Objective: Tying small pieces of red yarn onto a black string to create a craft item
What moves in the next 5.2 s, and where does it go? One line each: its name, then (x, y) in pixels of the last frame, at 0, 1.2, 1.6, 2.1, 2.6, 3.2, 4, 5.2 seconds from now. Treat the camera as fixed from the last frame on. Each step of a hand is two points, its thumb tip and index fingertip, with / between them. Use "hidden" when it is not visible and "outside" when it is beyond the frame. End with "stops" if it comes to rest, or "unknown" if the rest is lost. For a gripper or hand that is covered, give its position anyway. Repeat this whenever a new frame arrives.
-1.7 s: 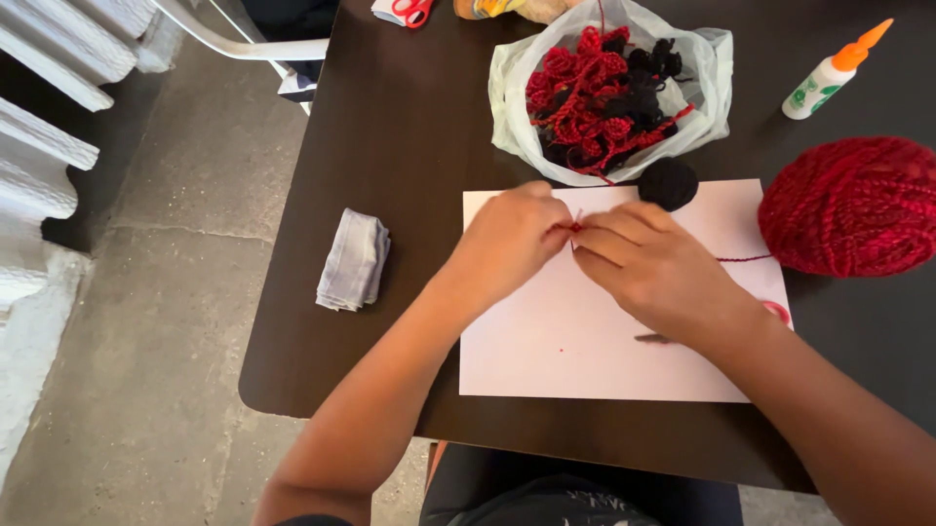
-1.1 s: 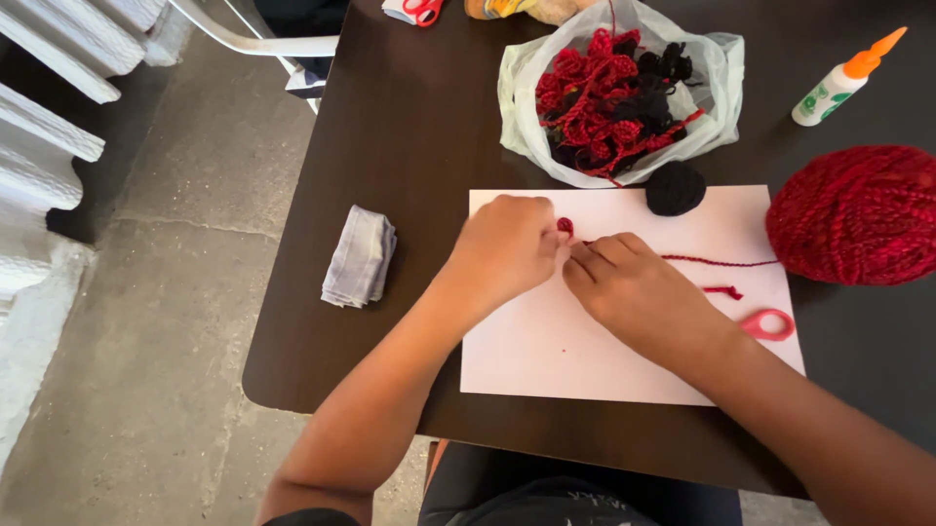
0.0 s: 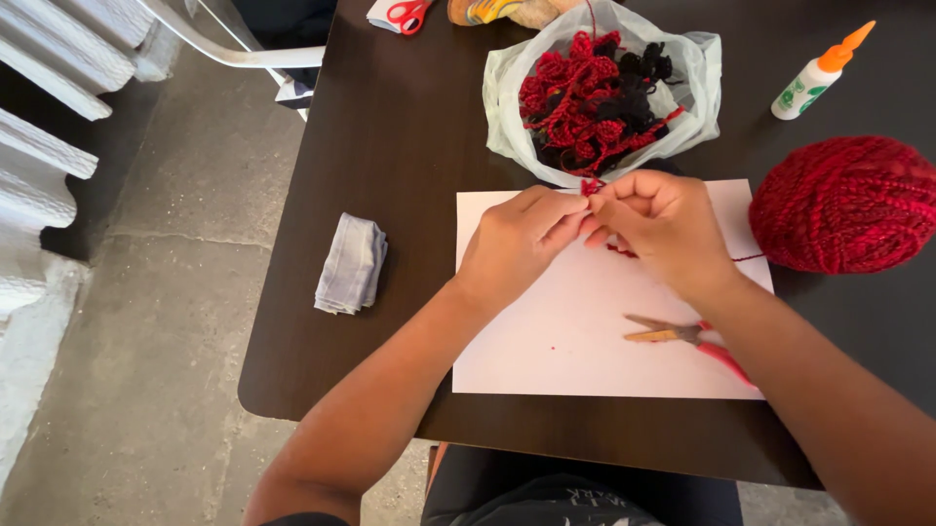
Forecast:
small red yarn bow: (591, 188) (590, 218) (594, 217) (595, 218) (607, 226) (602, 206) (612, 106) hidden
left hand: (572, 207)/(583, 213) (586, 214)/(587, 201) (587, 212)/(588, 203) (583, 207)/(587, 201) (591, 217)/(592, 207) (590, 211)/(577, 227) (557, 209)/(541, 183) (620, 269)/(608, 247)
right hand: (589, 205)/(591, 212) (600, 210)/(588, 209) (666, 204)/(647, 212) (678, 198)/(668, 154) (620, 221)/(611, 216) (610, 201)/(613, 200) (601, 105)/(584, 125) (648, 221)/(637, 213)

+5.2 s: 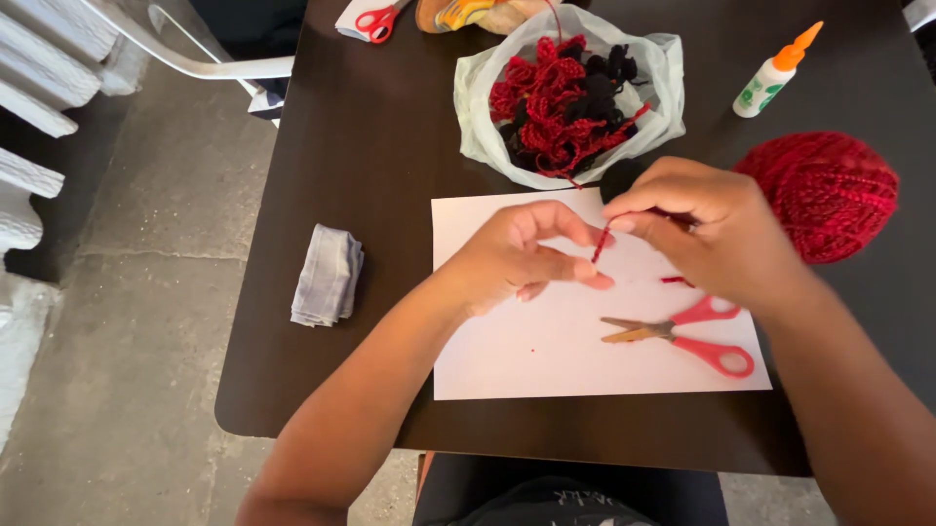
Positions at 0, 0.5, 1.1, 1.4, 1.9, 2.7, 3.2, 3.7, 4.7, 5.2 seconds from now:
looped red yarn bundle: (601, 243) (541, 183) (591, 269) (516, 159) (580, 222) (607, 260) (498, 157) (611, 250) (535, 182) (596, 245)
left hand: (592, 269)/(581, 248) (562, 212)/(560, 162) (581, 302)/(625, 256) (537, 200)/(524, 114) (555, 245)/(591, 233) (589, 285)/(631, 236) (513, 190)/(498, 107) (572, 272)/(618, 267) (543, 227)/(552, 140) (582, 277)/(617, 245)
right hand: (618, 221)/(607, 214) (585, 255)/(571, 263) (636, 219)/(622, 219) (618, 241)/(609, 252) (631, 257)/(605, 259) (638, 203)/(630, 205) (629, 229)/(651, 241) (648, 212)/(632, 226) (618, 218)/(605, 194) (620, 230)/(630, 214)

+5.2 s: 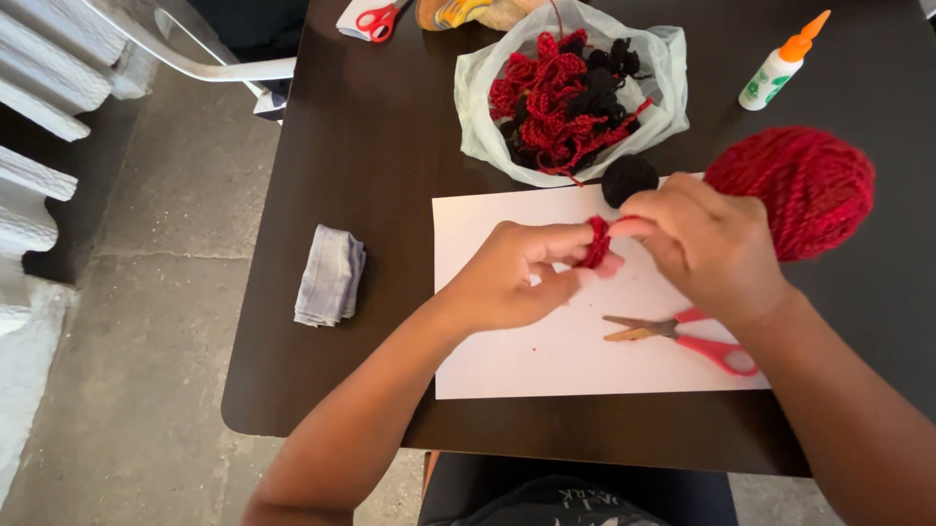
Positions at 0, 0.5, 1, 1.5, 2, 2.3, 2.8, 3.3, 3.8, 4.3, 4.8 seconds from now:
looped red yarn bundle: (597, 243) (546, 222) (537, 231) (517, 222) (523, 216) (531, 229) (568, 242) (582, 274) (458, 178) (447, 176) (547, 238)
pink-handled scissors: (673, 327) (673, 327) (671, 329) (671, 320) (673, 330) (603, 319) (590, 291) (686, 275) (628, 359) stops
left hand: (583, 275)/(618, 243) (548, 210)/(550, 240) (537, 207)/(531, 240) (502, 214)/(509, 254) (507, 203)/(527, 245) (514, 220)/(536, 267) (558, 249)/(565, 278) (572, 279)/(570, 305) (437, 169)/(464, 186) (418, 150)/(448, 179) (557, 202)/(575, 228)
right hand: (621, 227)/(631, 211) (703, 309)/(726, 320) (724, 351)/(726, 316) (730, 361)/(722, 304) (720, 378)/(728, 335) (632, 388)/(581, 408) (610, 370)/(584, 392) (679, 361)/(631, 373) (686, 366)/(714, 377) (543, 241)/(534, 211) (666, 165)/(656, 210)

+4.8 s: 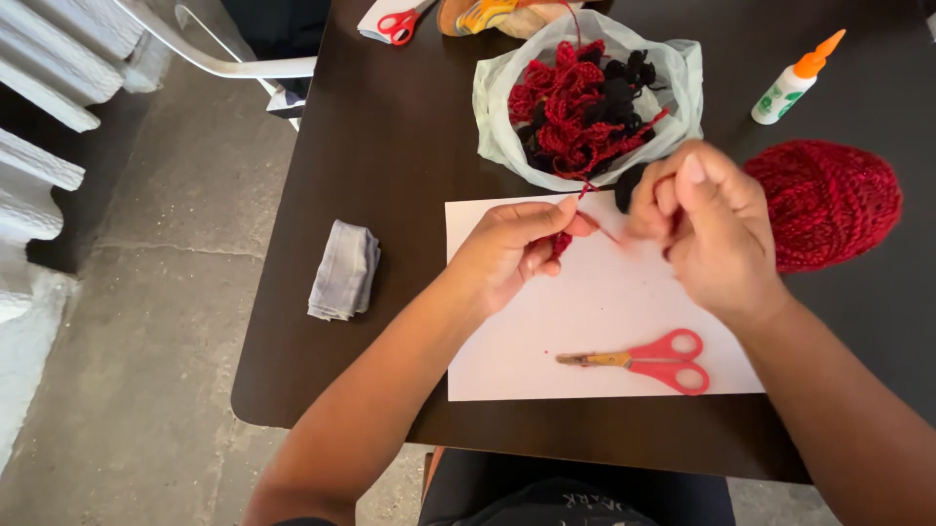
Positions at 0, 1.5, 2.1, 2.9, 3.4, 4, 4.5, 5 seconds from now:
looped red yarn bundle: (562, 238) (562, 239) (557, 244) (560, 243) (541, 210) (588, 259) (590, 235) (588, 226)
left hand: (573, 203)/(589, 229) (569, 208)/(582, 224) (563, 211)/(576, 233) (568, 211)/(581, 233) (538, 170)/(562, 188) (590, 232)/(606, 242) (580, 203)/(594, 221) (576, 204)/(585, 215)
right hand: (688, 168)/(674, 212) (599, 249)/(583, 168) (614, 214)/(592, 198) (615, 206)/(602, 210) (594, 219)/(585, 202) (582, 236)/(581, 254) (591, 250)/(596, 259) (568, 262)/(578, 227)

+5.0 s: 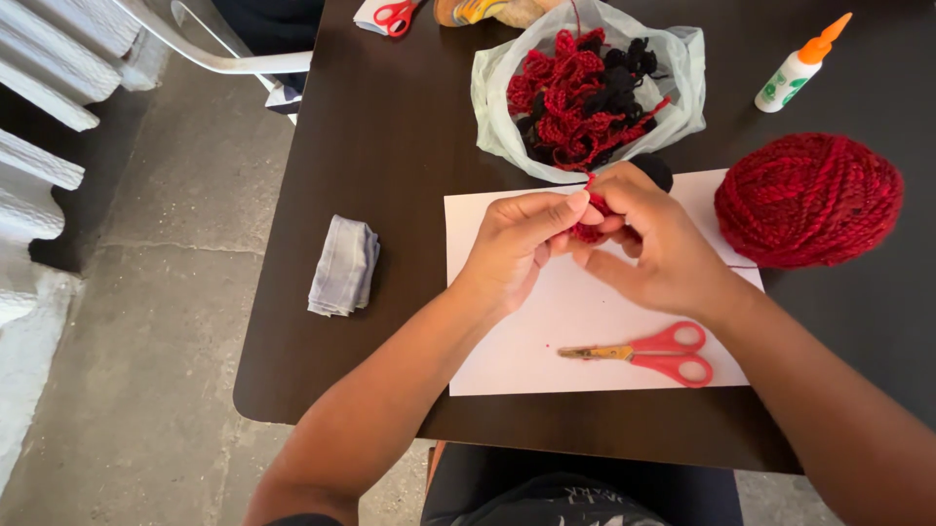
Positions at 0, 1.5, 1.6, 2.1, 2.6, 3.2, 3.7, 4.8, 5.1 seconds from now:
looped red yarn bundle: (591, 221) (585, 216) (587, 217) (565, 202) (564, 205) (562, 206) (565, 209) (578, 232) (571, 222)
pink-handled scissors: (635, 352) (635, 352) (635, 352) (635, 352) (635, 352) (635, 354) (673, 312) (672, 268) (700, 280)
left hand: (578, 198)/(588, 209) (561, 184)/(565, 217) (565, 184)/(569, 219) (579, 208)/(567, 208) (582, 214)/(563, 219) (578, 215)/(561, 213) (582, 218)/(572, 219) (593, 248)/(579, 243) (590, 234)/(570, 239)
right hand: (571, 257)/(581, 221) (623, 195)/(634, 202) (623, 195)/(632, 201) (612, 215)/(610, 182) (656, 167)/(646, 176) (687, 379)/(679, 338) (705, 362)/(638, 402) (696, 332)/(663, 364) (685, 346)/(682, 363)

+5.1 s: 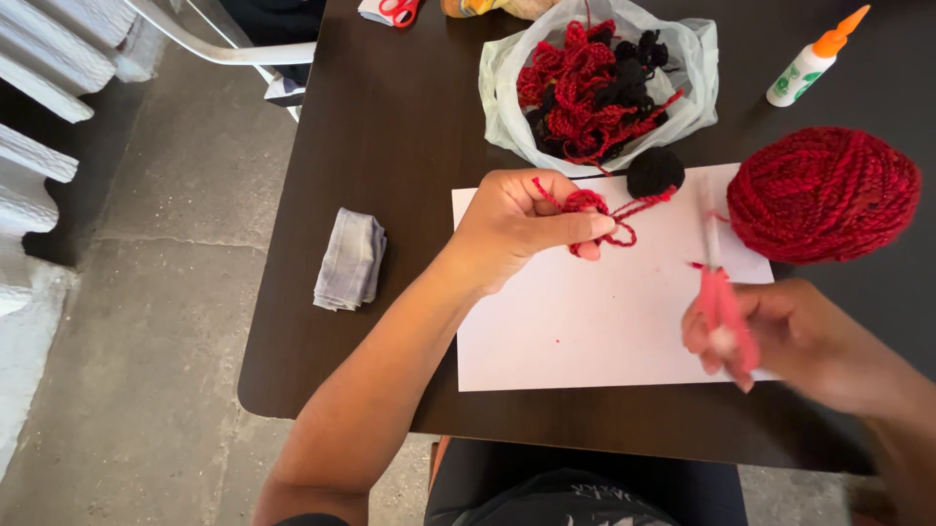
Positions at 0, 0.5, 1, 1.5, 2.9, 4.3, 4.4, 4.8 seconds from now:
looped red yarn bundle: (588, 213) (587, 200) (576, 191) (578, 192) (602, 212) (603, 214) (608, 216) (620, 205)
pink-handled scissors: (714, 273) (673, 337) stops
left hand: (607, 226)/(587, 230) (606, 213)/(594, 211) (597, 199)/(581, 205) (606, 206)/(587, 214) (605, 204)/(606, 208) (600, 232)/(584, 185) (598, 229)/(594, 169) (616, 213)/(620, 193)
right hand: (699, 339)/(694, 357) (744, 356)/(760, 371) (632, 209)/(642, 203) (648, 201)/(618, 202) (648, 209)/(648, 210) (634, 236)/(615, 204) (629, 242)/(609, 220) (624, 222)/(624, 214)

